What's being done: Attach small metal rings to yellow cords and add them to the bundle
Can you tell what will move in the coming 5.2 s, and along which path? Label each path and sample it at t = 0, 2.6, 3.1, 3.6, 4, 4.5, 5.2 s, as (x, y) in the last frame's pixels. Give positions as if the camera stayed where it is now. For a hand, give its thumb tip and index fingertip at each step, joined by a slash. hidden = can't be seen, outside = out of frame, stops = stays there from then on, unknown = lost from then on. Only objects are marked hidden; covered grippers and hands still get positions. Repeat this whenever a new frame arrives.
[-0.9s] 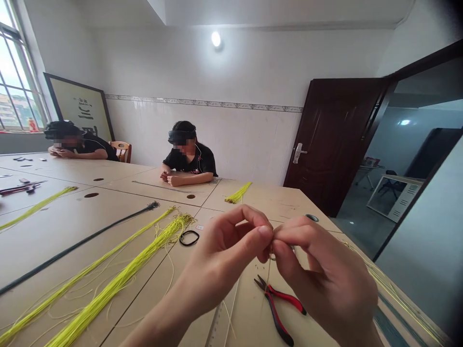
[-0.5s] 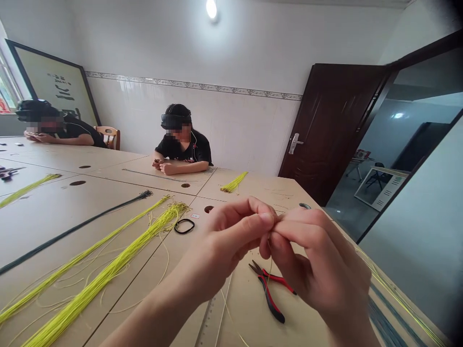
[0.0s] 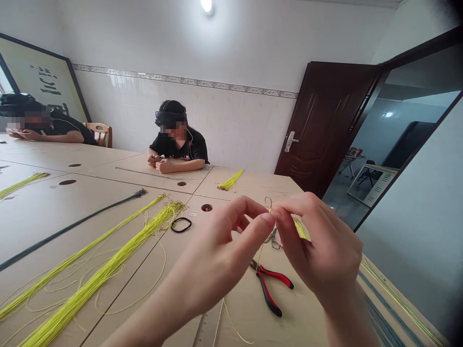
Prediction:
clear plastic ruler: (209, 326) (226, 329) (249, 325) (348, 305) hidden hidden hidden
yellow cord with metal ring: (269, 212) hidden (32, 164) (171, 186) (269, 241) (315, 275) (320, 280)
right hand: (275, 213)/(275, 222) (218, 329)/outside unknown

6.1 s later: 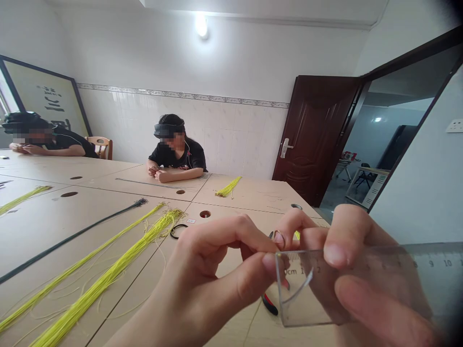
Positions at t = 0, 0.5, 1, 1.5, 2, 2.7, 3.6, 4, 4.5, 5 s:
clear plastic ruler: (373, 285) (373, 271) (226, 243) (225, 267) (220, 284) stops
yellow cord with metal ring: (277, 251) (250, 222) (141, 222) (171, 219) (247, 220) (262, 223) (266, 234) (266, 234) (266, 237) (267, 239)
left hand: (276, 259)/(269, 286) (246, 223)/(246, 245) (137, 191)/(137, 219) (168, 193)/(168, 214) (243, 224)/(245, 236) (253, 226)/(260, 237) (251, 240)/(260, 248) stops
right hand: (334, 278)/(340, 273) (365, 233)/(327, 255) (223, 258)/(232, 265) (216, 275)/(225, 283) (252, 204)/(244, 221) (279, 215)/(269, 226) (274, 237)/(269, 244) (273, 238)/(270, 242) (275, 242)/(272, 245) (275, 243)/(271, 242)

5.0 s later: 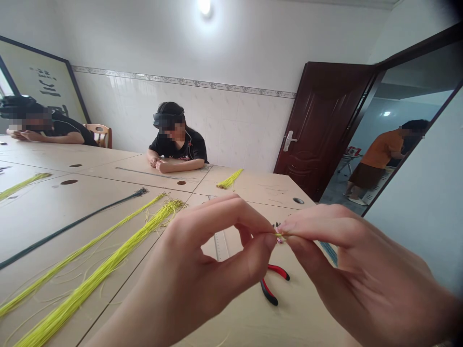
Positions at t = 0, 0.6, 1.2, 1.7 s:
left hand: (261, 237)/(270, 249) (256, 236)/(266, 249) (249, 239)/(265, 248) (246, 238)/(263, 247)

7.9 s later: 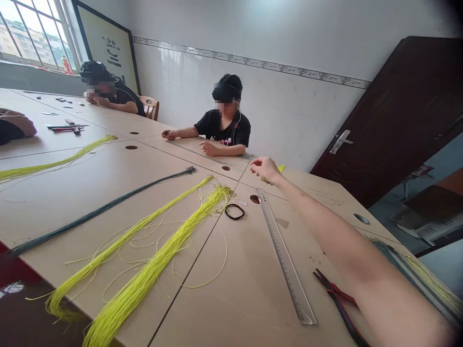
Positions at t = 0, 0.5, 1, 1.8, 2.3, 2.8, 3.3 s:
yellow cord with metal ring: (253, 169) outside hidden hidden hidden hidden hidden
right hand: (249, 164)/(250, 166) outside unknown

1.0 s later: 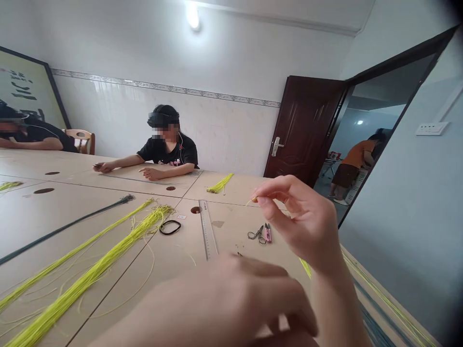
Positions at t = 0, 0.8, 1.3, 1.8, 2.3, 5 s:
clear plastic ruler: (208, 231) (208, 231) (208, 231) (208, 231) (208, 231) (208, 316)
yellow cord with metal ring: (251, 200) (249, 220) (249, 217) (247, 223) (243, 225) (111, 182)
right hand: (262, 201)/(258, 199) (260, 217)/(246, 220) (254, 220)/(254, 218) (250, 228)/(252, 234) (249, 234)/(242, 237) outside

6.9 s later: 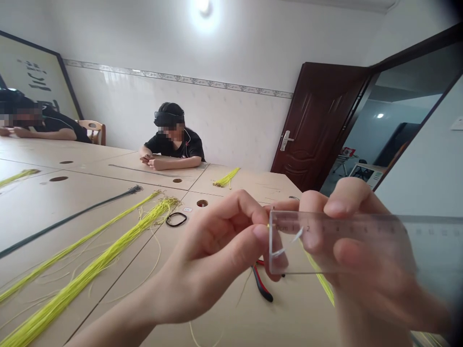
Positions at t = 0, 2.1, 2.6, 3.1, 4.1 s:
clear plastic ruler: hidden (228, 252) (221, 267) (215, 286) (215, 286)
yellow cord with metal ring: (268, 227) (163, 203) (171, 205) (252, 214) (270, 241)
left hand: (275, 225)/(267, 245) (167, 175)/(147, 193) (178, 180)/(170, 195) (254, 215)/(252, 237) (273, 243)/(268, 262)
right hand: (336, 235)/(347, 225) (222, 258)/(232, 265) (216, 258)/(233, 278) (240, 203)/(241, 228) (274, 233)/(278, 248)

